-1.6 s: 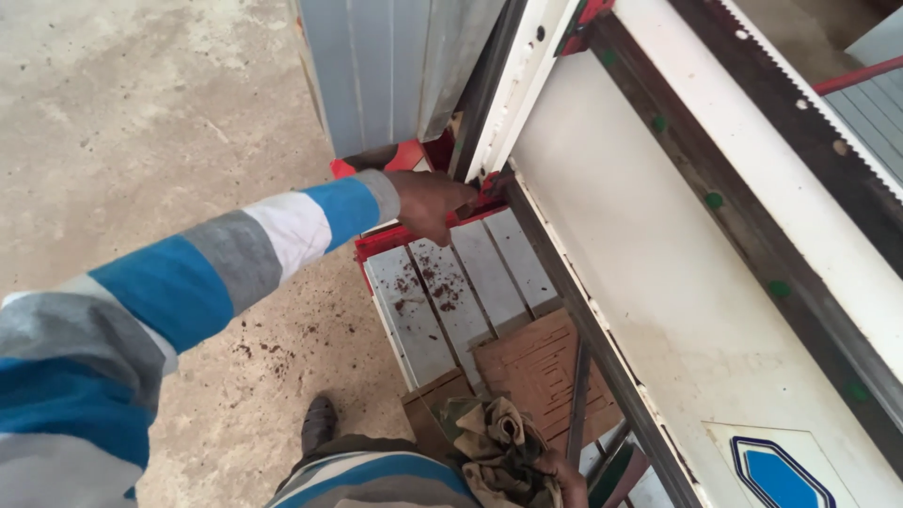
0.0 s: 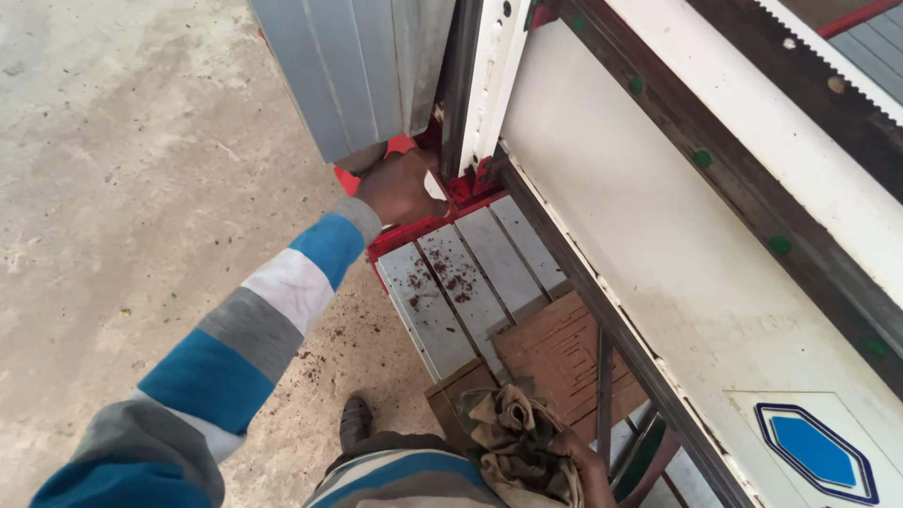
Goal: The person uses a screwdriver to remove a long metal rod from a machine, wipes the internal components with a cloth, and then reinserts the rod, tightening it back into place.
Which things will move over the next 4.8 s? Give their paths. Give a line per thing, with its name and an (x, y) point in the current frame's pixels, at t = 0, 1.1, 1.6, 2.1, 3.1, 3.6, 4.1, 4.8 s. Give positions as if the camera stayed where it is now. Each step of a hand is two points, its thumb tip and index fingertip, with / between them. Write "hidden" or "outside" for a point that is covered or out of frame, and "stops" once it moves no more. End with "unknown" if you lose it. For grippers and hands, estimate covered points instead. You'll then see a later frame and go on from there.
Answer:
left hand: (444, 211)/(439, 171) (339, 258)/(331, 245) (446, 221)/(445, 185) (451, 226)/(451, 224) (394, 251)/(359, 265) (439, 246)/(446, 194) (464, 247)/(484, 181) (492, 241)/(478, 169)
right hand: (558, 498)/(549, 499) (555, 499)/(559, 427) (545, 497)/(557, 435) (560, 500)/(565, 436) (549, 469)/(561, 432) (544, 475)/(553, 426) (553, 447)/(560, 454) (561, 457)/(557, 442)

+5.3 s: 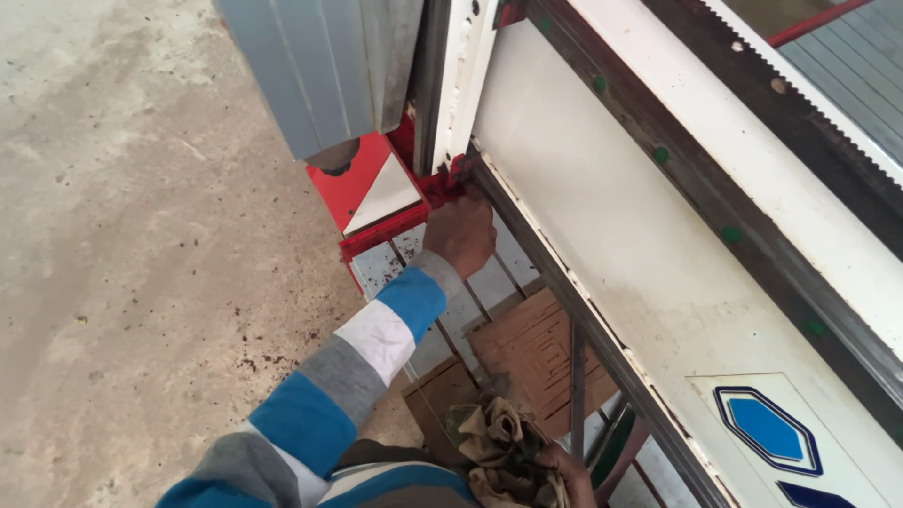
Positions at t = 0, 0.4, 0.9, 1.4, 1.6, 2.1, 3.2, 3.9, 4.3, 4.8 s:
camouflage cloth rag: (505, 452) (507, 445) (506, 426) (507, 443) (506, 444) (509, 451) (443, 286) (457, 258) (413, 216) (418, 220)
left hand: (486, 228)/(472, 203) (472, 236)/(476, 183) (424, 236)/(446, 196) (428, 217)/(427, 216) (434, 226)/(428, 216) (425, 216)/(415, 201) unknown
right hand: (537, 465)/(537, 465) (549, 449)/(549, 453) (557, 454)/(555, 456) (547, 446)/(542, 445) (548, 451)/(542, 445) (555, 476)/(553, 436) (410, 319)/(429, 307) (453, 256)/(464, 245) (402, 214)/(416, 198) (408, 195)/(431, 194)

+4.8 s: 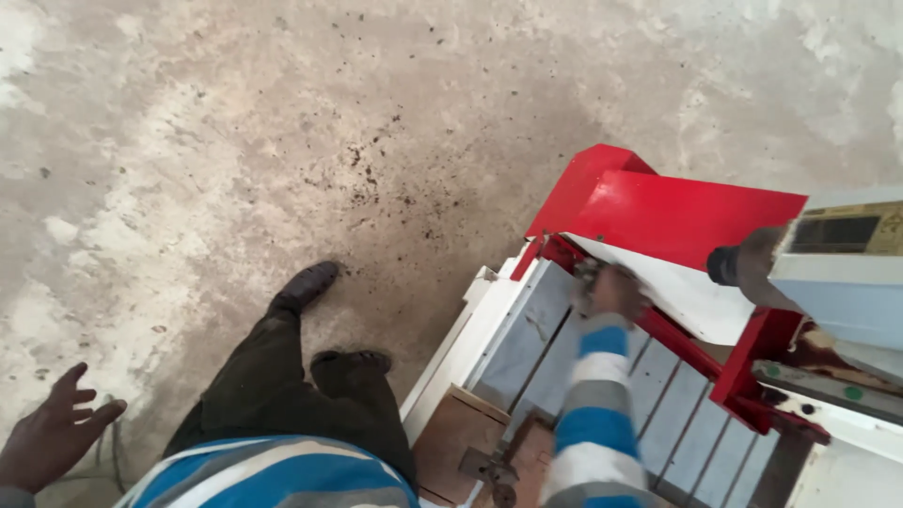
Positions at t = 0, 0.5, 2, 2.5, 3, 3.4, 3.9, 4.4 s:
camouflage cloth rag: (598, 285) (539, 249) (395, 156) (440, 197) (497, 258) (453, 246) (519, 404) outside
left hand: (127, 403)/(78, 364) (163, 321)/(133, 260) (369, 177)/(403, 189) (342, 170)/(381, 178) (323, 117)/(394, 165) (396, 274)/(426, 250) (468, 409)/(477, 393) outside
right hand: (625, 268)/(632, 284) (564, 224)/(561, 230) (389, 137)/(412, 147) (498, 206)/(481, 177) (465, 282)/(525, 276) (490, 276)/(484, 265) outside/(570, 453) outside

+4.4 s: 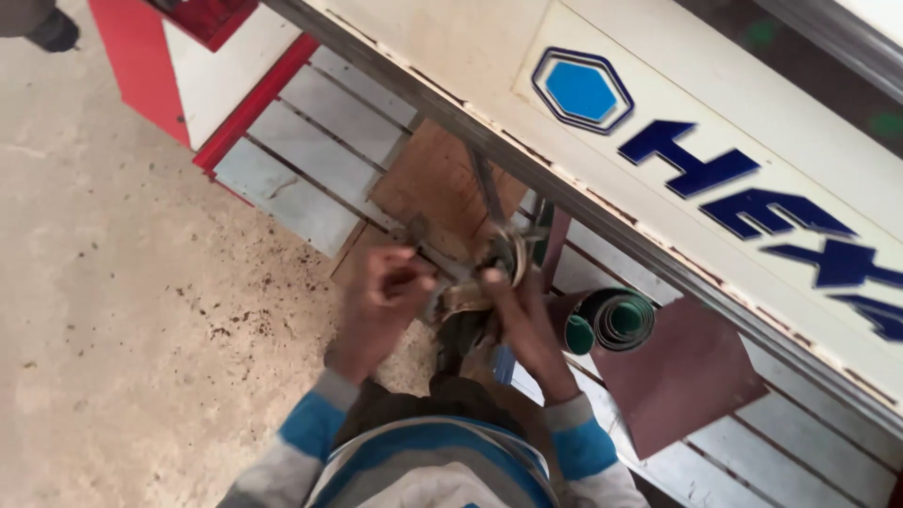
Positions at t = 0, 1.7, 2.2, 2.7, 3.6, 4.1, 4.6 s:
long blue-handled screwdriver: (525, 275) hidden (494, 270) (495, 262) (455, 255) (356, 226) (434, 252)
left hand: (431, 285)/(407, 266) (393, 264)/(396, 261) (405, 282)/(385, 242) (412, 269)/(397, 240) (395, 253)/(383, 231) (314, 214)/(304, 196) (365, 250)/(354, 235)

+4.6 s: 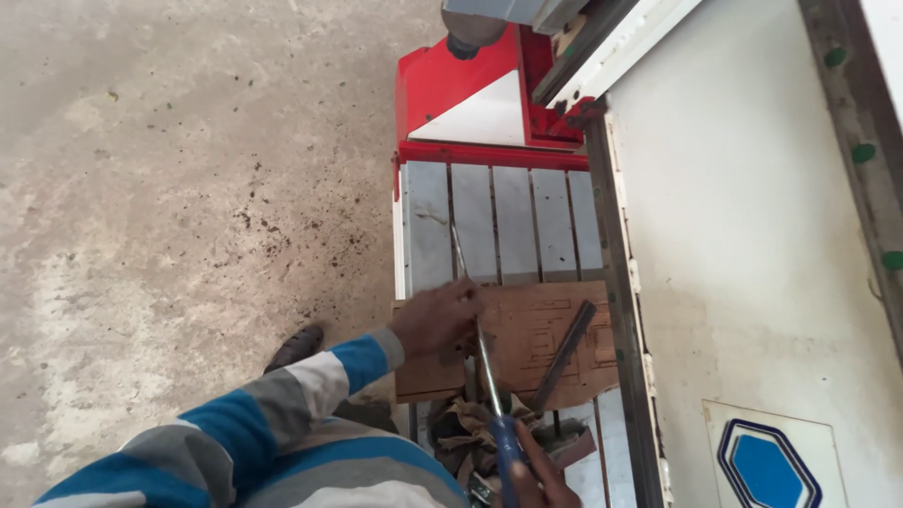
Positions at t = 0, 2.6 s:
long blue-handled screwdriver: (487, 370) (529, 344)
left hand: (469, 327)/(476, 311) (582, 200)/(585, 199)

